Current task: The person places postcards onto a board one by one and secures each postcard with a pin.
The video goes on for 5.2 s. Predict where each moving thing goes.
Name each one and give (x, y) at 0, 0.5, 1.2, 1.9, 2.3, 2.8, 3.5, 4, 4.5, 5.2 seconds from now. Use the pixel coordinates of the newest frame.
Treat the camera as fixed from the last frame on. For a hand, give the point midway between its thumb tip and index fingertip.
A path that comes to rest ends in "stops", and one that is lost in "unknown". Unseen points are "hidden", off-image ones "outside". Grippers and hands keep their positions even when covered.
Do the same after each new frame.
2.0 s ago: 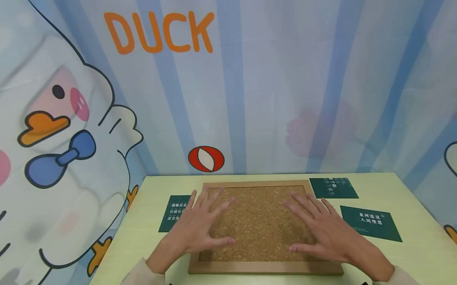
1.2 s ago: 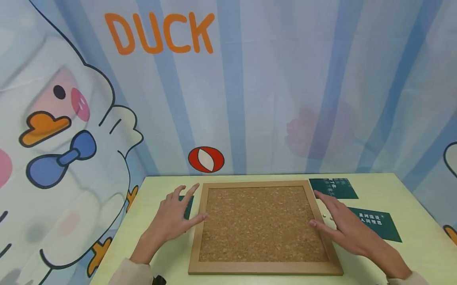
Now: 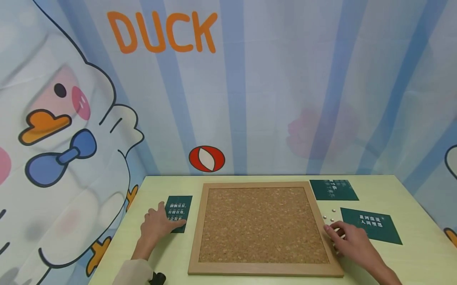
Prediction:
green portrait postcard with three lines of text: (176, 213) (177, 214) (174, 211) (188, 203) (199, 202) (214, 204) (219, 207) stops
left hand: (177, 207) (176, 207) (177, 201) (189, 195) (199, 193) (213, 195) (216, 195) (218, 197) (220, 199) (221, 199)

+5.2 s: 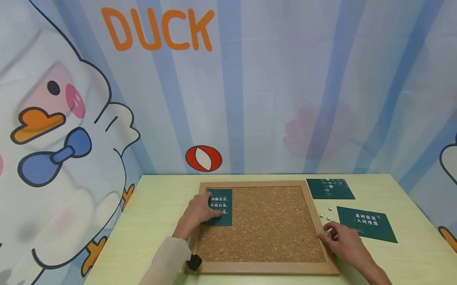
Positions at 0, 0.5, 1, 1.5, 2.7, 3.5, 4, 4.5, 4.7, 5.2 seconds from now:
small silver thumbtack: (328, 219) (328, 219) (328, 219) hidden (329, 219) (329, 218) (312, 204) (283, 188) (268, 186) (242, 187)
right hand: (313, 225) (313, 225) (313, 225) (315, 222) (321, 214) (320, 212) (305, 199) (277, 186) (265, 184) (240, 185)

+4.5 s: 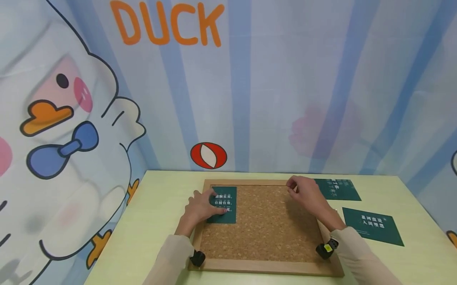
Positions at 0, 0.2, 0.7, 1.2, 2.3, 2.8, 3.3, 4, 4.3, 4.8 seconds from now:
small silver thumbtack: (288, 188) (273, 185) (247, 185) (237, 186) (235, 188) stops
right hand: (282, 185) (270, 183) (245, 183) (235, 184) (233, 184) (234, 185) (235, 185) (235, 183) (234, 182) (238, 182)

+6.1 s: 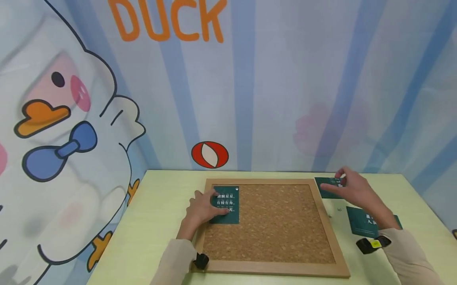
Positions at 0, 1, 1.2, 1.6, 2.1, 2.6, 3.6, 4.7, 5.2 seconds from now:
green landscape postcard with two lines of text: (366, 223) (366, 223) (376, 224) (376, 224) (376, 220) (366, 199) (280, 191) (262, 197) (262, 198)
right hand: (319, 180) (377, 221) (377, 221) (380, 219) (375, 208) (366, 189) (284, 182) (266, 190) (265, 192)

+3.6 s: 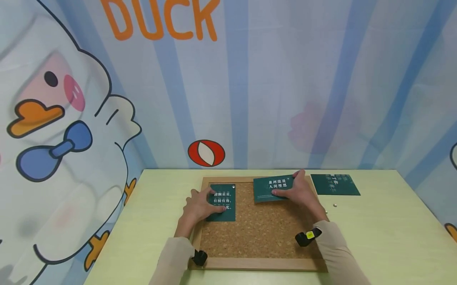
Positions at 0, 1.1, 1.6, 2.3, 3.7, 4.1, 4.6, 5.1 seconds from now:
green landscape postcard with two lines of text: (275, 188) (258, 195) stops
left hand: (220, 195) (220, 196) (220, 196) (220, 196) (222, 187) (233, 183) (241, 182) (240, 183)
right hand: (280, 179) (262, 188) stops

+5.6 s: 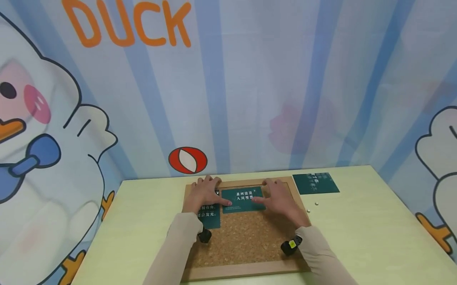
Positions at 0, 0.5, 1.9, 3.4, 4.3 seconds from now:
small silver thumbtack: (308, 211) hidden (299, 195) (259, 188) (257, 187)
right hand: (256, 187) (297, 198) (293, 191) (255, 183) (255, 183)

